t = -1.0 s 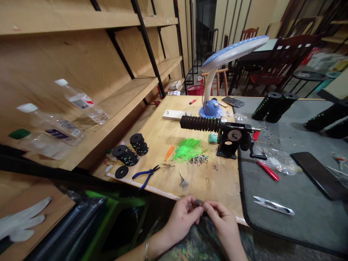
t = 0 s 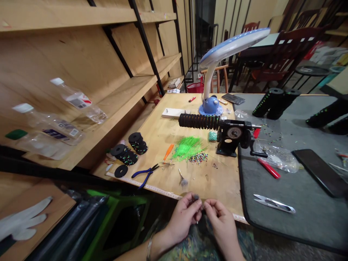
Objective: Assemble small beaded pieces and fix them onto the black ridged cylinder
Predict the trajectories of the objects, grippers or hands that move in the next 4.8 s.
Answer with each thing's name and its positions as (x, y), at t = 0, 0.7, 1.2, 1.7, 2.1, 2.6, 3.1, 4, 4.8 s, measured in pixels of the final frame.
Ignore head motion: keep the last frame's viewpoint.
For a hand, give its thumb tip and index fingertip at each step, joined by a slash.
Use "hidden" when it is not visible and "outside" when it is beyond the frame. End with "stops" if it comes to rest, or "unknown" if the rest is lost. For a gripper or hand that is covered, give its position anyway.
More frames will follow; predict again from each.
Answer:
small dark gray wire bundle: (196, 198) (196, 199) (196, 200) (197, 200) (198, 203) (198, 202) (193, 206) (177, 187) (190, 187)
left hand: (203, 200)/(198, 204) (199, 201)/(198, 205) (198, 202)/(199, 206) (198, 201)/(200, 206) (198, 203)/(201, 208) (199, 204)/(200, 208) (200, 205)/(201, 208) (187, 183)/(189, 184) (207, 187)/(203, 192)
right hand: (204, 202)/(203, 207) (199, 212)/(205, 219) (198, 209)/(202, 217) (197, 207)/(202, 215) (203, 202)/(204, 210) (207, 199)/(208, 206) (205, 199)/(208, 208) (212, 197)/(214, 203) (212, 196)/(213, 203)

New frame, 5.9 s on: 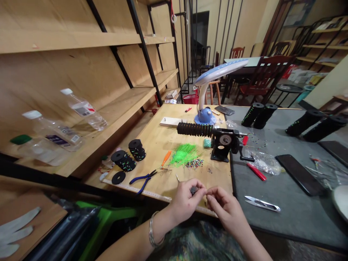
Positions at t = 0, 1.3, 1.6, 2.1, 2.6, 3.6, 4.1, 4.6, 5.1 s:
small dark gray wire bundle: (194, 191) (190, 192) (189, 194) (168, 181) stops
light gray tufted wire bundle: (179, 181) (179, 181) (179, 181) (179, 181) (179, 183) (190, 196) (190, 195) (190, 197) (194, 204)
left hand: (206, 189)/(205, 195) (203, 192)/(202, 197) (200, 192)/(199, 196) (163, 188)/(170, 182) (176, 183)/(183, 182) (194, 204)/(192, 206) (195, 204)/(192, 206) (199, 205)/(199, 199) (203, 208)/(203, 210)
right hand: (206, 195)/(207, 200) (213, 192)/(204, 186) (200, 198)/(200, 206) (202, 197)/(203, 206) (204, 196)/(204, 202) (208, 204)/(203, 200) (205, 209)/(203, 201) (213, 194)/(202, 194) (215, 192)/(201, 190)

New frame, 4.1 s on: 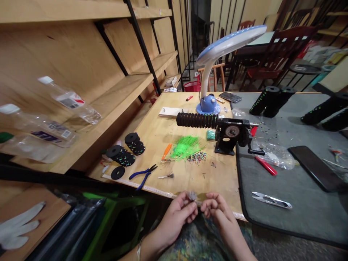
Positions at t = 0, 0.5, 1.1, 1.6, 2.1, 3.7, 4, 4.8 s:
light gray tufted wire bundle: (192, 196) (191, 197) (196, 205) (188, 189) (189, 188) (194, 194) (191, 192) (197, 198)
left hand: (198, 202)/(195, 203) (202, 202)/(202, 195) (207, 206)/(207, 208) (204, 194)/(199, 197) (201, 194)/(196, 195) (208, 196)/(204, 205) (206, 194)/(200, 200) (203, 201)/(202, 204)
right hand: (209, 206)/(207, 197) (218, 192)/(206, 189) (220, 190)/(204, 185) (204, 197)/(199, 197) (205, 199)/(206, 206) (214, 196)/(204, 184) (202, 199)/(203, 208) (207, 198)/(207, 205)

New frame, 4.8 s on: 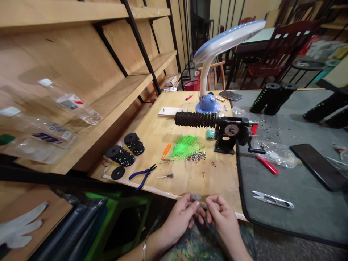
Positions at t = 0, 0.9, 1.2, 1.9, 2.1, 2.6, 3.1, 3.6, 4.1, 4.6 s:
right hand: (206, 198)/(206, 204) (204, 199)/(203, 203) (204, 198)/(204, 204) (203, 202)/(204, 208) (201, 203)/(203, 212) (201, 203)/(203, 212) (201, 203)/(203, 213) (201, 203)/(202, 211) (202, 202)/(201, 206) (214, 198)/(205, 194)

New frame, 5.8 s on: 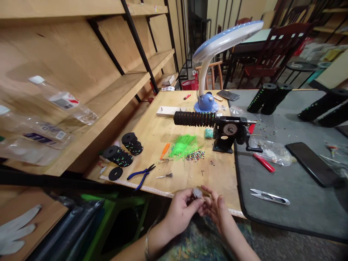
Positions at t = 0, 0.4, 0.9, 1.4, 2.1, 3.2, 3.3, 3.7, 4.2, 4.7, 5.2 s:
light gray tufted wire bundle: (197, 194) (193, 187) (189, 185) (189, 191) (189, 193) (189, 193) (189, 193) (190, 193) (189, 193) (190, 193) (192, 194)
left hand: (204, 198)/(205, 203) (202, 192)/(200, 197) (199, 190)/(196, 194) (199, 196)/(195, 200) (197, 199)/(193, 202) (197, 199)/(194, 202) (197, 199)/(194, 202) (197, 199)/(194, 201) (198, 198)/(194, 202) stops
right hand: (220, 192)/(201, 188) (200, 199)/(200, 202) (201, 197)/(203, 205) (199, 201)/(201, 210) (200, 203)/(198, 209) (201, 203)/(199, 210) (201, 203)/(198, 209) (201, 203)/(199, 209) (200, 202)/(198, 209) (201, 201)/(198, 205) (201, 201)/(198, 205)

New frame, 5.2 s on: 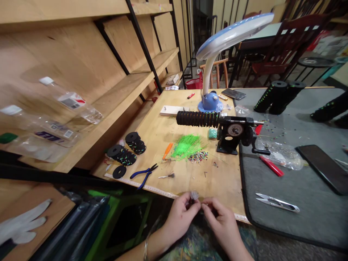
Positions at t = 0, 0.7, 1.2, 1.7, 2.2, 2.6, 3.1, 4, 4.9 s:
light gray tufted wire bundle: (194, 196) (196, 197) (197, 197) (190, 196) (170, 195) (157, 195) (177, 192) (192, 175) (190, 177)
small thin beaded piece: hidden (207, 204) (207, 203) (199, 202) (194, 196) (196, 175) (210, 178) stops
left hand: (201, 202)/(199, 205) (205, 203)/(202, 207) (204, 204)/(202, 207) (200, 199)/(196, 204) (184, 198)/(181, 205) (171, 202)/(172, 205) (191, 197)/(187, 203) (189, 179)/(195, 177) (213, 208)/(210, 214)
right hand: (203, 204)/(200, 208) (208, 197)/(208, 202) (208, 196)/(208, 202) (200, 201)/(199, 204) (196, 194)/(195, 201) (203, 176)/(196, 178) (206, 194)/(200, 183) (219, 196)/(218, 198) (277, 211)/(271, 201)

